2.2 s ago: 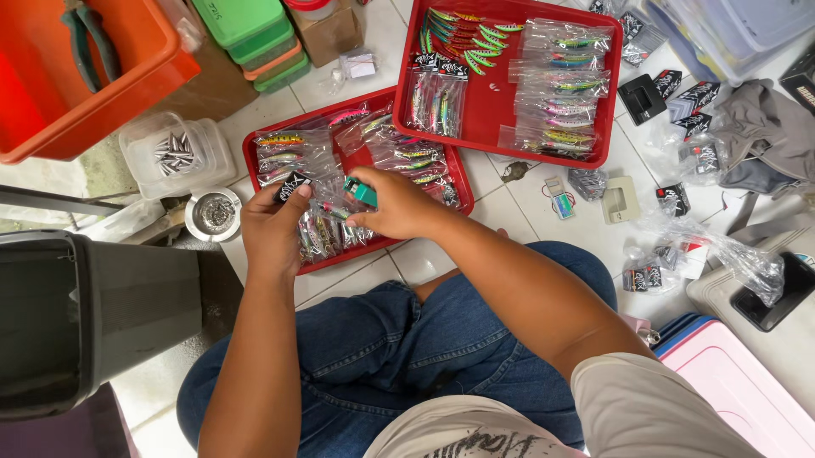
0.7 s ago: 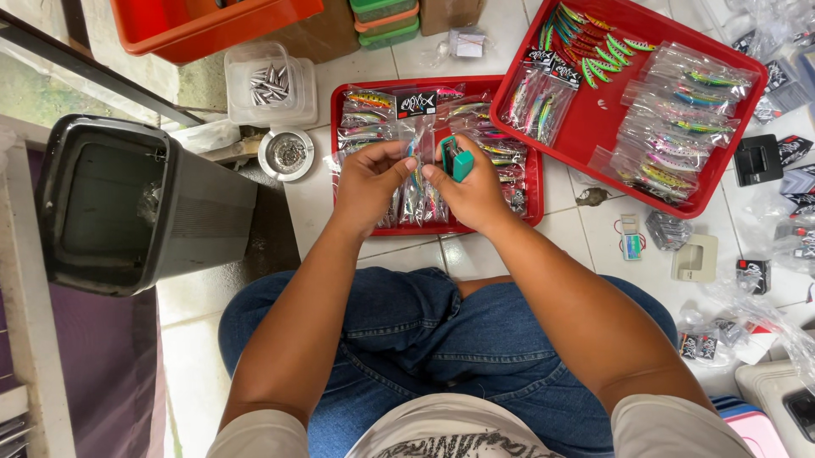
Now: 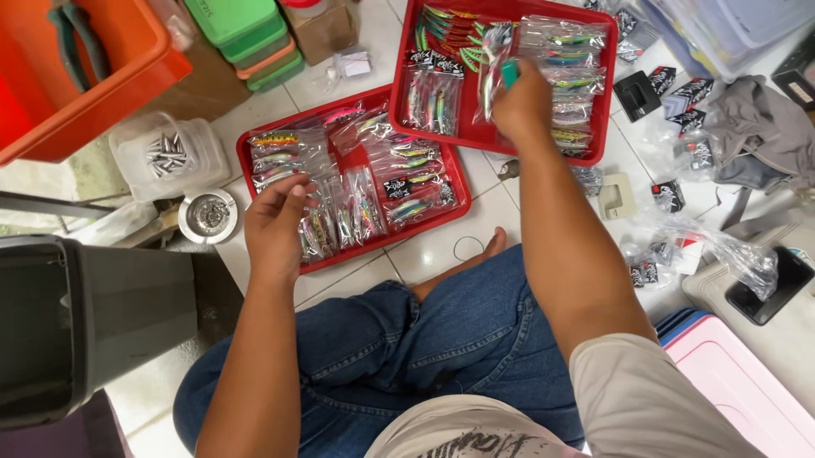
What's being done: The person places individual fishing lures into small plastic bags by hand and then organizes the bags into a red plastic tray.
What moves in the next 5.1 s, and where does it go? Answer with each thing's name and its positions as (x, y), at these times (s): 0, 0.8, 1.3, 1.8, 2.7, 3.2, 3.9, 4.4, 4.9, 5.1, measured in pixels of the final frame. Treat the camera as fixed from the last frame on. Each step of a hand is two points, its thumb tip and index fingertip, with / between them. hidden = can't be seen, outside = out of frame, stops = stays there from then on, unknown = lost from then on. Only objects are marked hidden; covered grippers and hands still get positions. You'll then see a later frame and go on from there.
teal stapler: (509, 74) (576, 88) (567, 83) (587, 73) (391, 187) (392, 157) (387, 155) (375, 170) (368, 177) (364, 182)
bagged lure with black header card: (493, 71) (467, 109) stops
clear bag with green lure: hidden hidden (549, 84) (557, 70) (296, 207) (293, 198) (332, 209) (346, 220) (340, 224) (333, 227)
black header card: (396, 188) (396, 188) (396, 188) (396, 188) (384, 176) (377, 169) (345, 169) (340, 190) (329, 192) (313, 189)
left hand: (300, 187)/(305, 178) (303, 190)/(307, 182) (312, 194)/(318, 186) (323, 201)/(330, 192) (289, 188)/(297, 186) (293, 191)/(300, 178) (336, 196)/(336, 188) (351, 203)/(352, 199) (324, 193)/(327, 190) (308, 190)/(313, 188)
right hand: (501, 91)/(519, 61) (578, 99)/(583, 74) (556, 101)/(574, 70) (555, 86)/(573, 79) (396, 200)/(393, 180) (384, 179)/(389, 160) (351, 178)/(370, 165) (344, 194)/(360, 179) (336, 209)/(354, 188) (334, 208)/(349, 192)

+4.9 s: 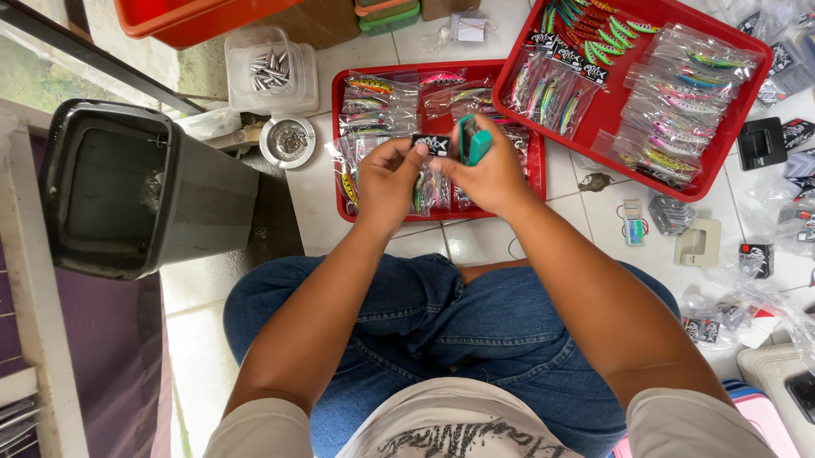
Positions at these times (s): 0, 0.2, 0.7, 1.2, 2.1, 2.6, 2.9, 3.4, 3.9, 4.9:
right hand: (431, 166)/(456, 150) (426, 165)/(446, 153) (430, 165)/(449, 153) (431, 164)/(450, 153) (443, 143)/(463, 139) (450, 140)/(460, 140) (446, 149)/(464, 137) (446, 152)/(463, 143) (441, 155)/(457, 147) (441, 157)/(457, 149)

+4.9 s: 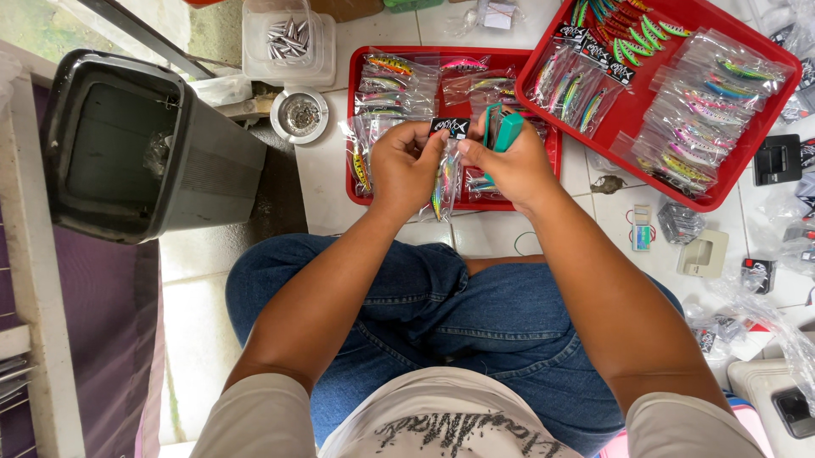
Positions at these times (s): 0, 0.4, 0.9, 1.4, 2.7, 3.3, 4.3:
teal stapler: (502, 131) (511, 124) (513, 123) (518, 127) (519, 129) (488, 164) (475, 170)
black header card: (450, 129) (457, 128) (460, 125) (449, 121) (459, 134) (467, 157) (463, 164)
left hand: (442, 132)/(440, 132) (447, 132)/(450, 131) (452, 133)/(453, 128) (435, 127)/(439, 125) (448, 138)/(451, 144) (453, 159)/(459, 158) (448, 169)/(451, 173)
right hand: (461, 142)/(478, 136) (465, 133)/(487, 128) (469, 130)/(490, 127) (506, 120)/(503, 118) (496, 153)/(507, 103) (479, 185)/(474, 151) (471, 190)/(468, 162)

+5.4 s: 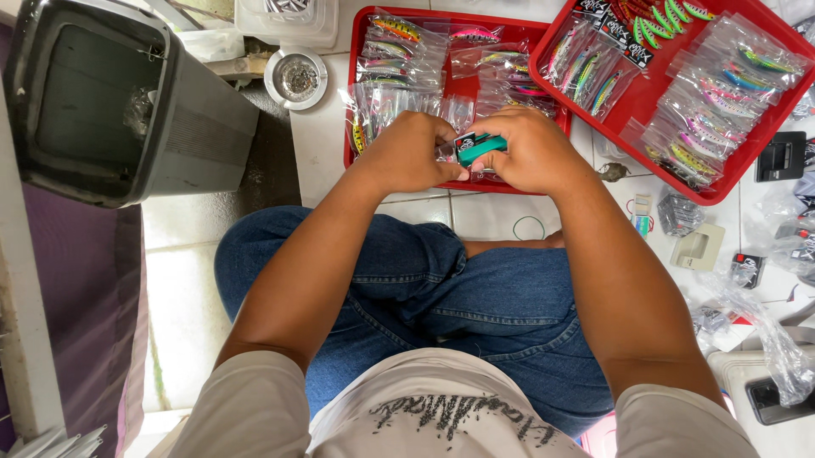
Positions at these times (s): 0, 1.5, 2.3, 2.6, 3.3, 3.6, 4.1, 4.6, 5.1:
teal stapler: (481, 150) (488, 121) (492, 115) (497, 111) (532, 87) (779, 33) (753, 57) (663, 69) (732, 73)
clear bag with green lure: (448, 155) (445, 138) (450, 131) (451, 128) (483, 99) (684, 24) (680, 64) (622, 90) (623, 97)
black header card: (465, 142) (436, 88) (446, 78) (451, 71) (489, 40) (577, 32) (713, 20) (641, 52) (647, 60)
left hand: (459, 177)/(453, 155) (440, 89)/(443, 96) (448, 99)/(445, 100) (451, 109)/(450, 105) (452, 103)/(453, 98) (455, 109)/(457, 107) (457, 116)/(459, 113) stops
right hand: (470, 170)/(472, 136) (461, 146)/(475, 125) (462, 135)/(477, 117) (464, 130)/(480, 115) (490, 106)/(510, 89) (712, 16)/(731, 10) (707, 55)/(730, 51) (634, 76)/(669, 62) (705, 91)/(757, 63)

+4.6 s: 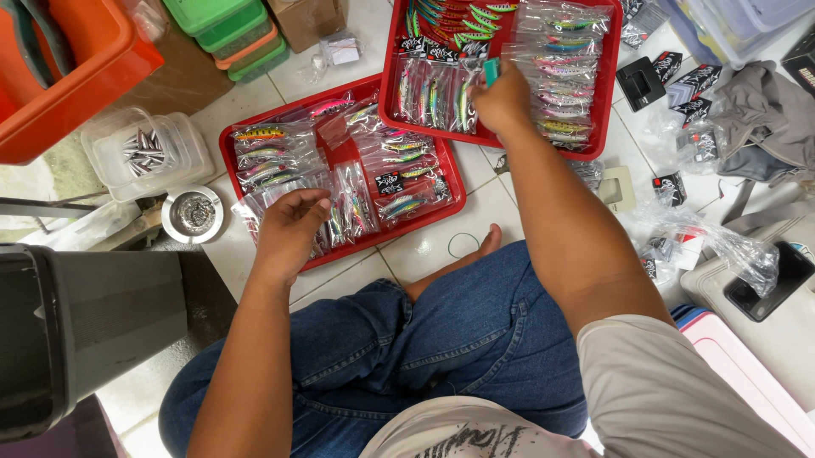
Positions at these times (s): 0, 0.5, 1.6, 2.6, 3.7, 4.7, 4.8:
teal stapler: (492, 73) (542, 56) (579, 89) (363, 183) (392, 175) (379, 162) (377, 169)
clear bag with pink-blue lure: hidden (540, 94) (540, 94) (325, 183) (315, 192) (350, 214) (352, 217)
black header card: (390, 183) (390, 183) (390, 183) hidden (385, 187) (350, 183) (351, 190)
left hand: (326, 202)/(330, 195) (325, 203)/(329, 197) (330, 207)/(333, 200) (321, 197)/(324, 194) (315, 191)/(318, 190) (348, 208)/(346, 196) (353, 210)/(351, 201)
right hand: (471, 89)/(494, 64) (529, 80)/(557, 39) (562, 115)/(596, 75) (349, 226)/(360, 194) (397, 183)/(397, 174) (364, 193)/(366, 173) (363, 196)/(363, 178)

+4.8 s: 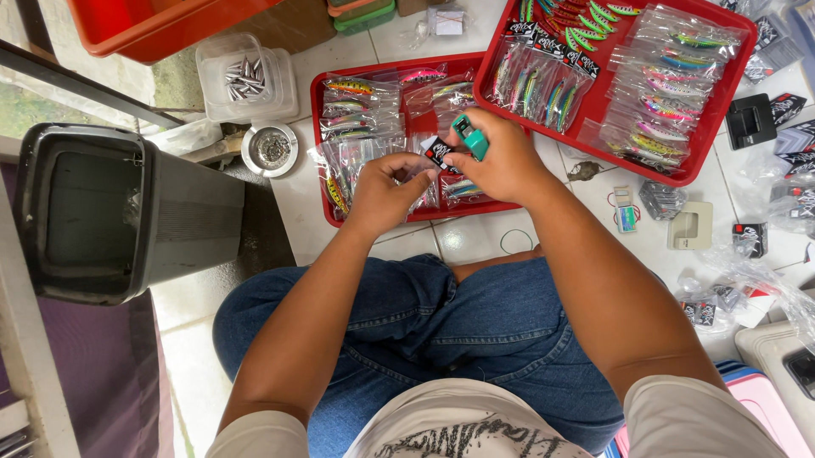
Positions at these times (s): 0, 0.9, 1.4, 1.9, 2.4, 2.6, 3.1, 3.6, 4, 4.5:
teal stapler: (471, 137) (456, 158) (449, 147) (453, 145) stops
black header card: (439, 153) (434, 166) (407, 142) stops
left hand: (434, 173)/(434, 164) (442, 179)/(439, 169) (399, 142)/(405, 145) stops
right hand: (449, 161)/(455, 143) (459, 168)/(459, 157) (415, 170)/(432, 157) (414, 167)/(435, 155) (415, 168)/(437, 156) (414, 168)/(436, 157) (415, 167)/(437, 156) (414, 169)/(436, 157) (414, 168)/(435, 157) (417, 163)/(438, 148)

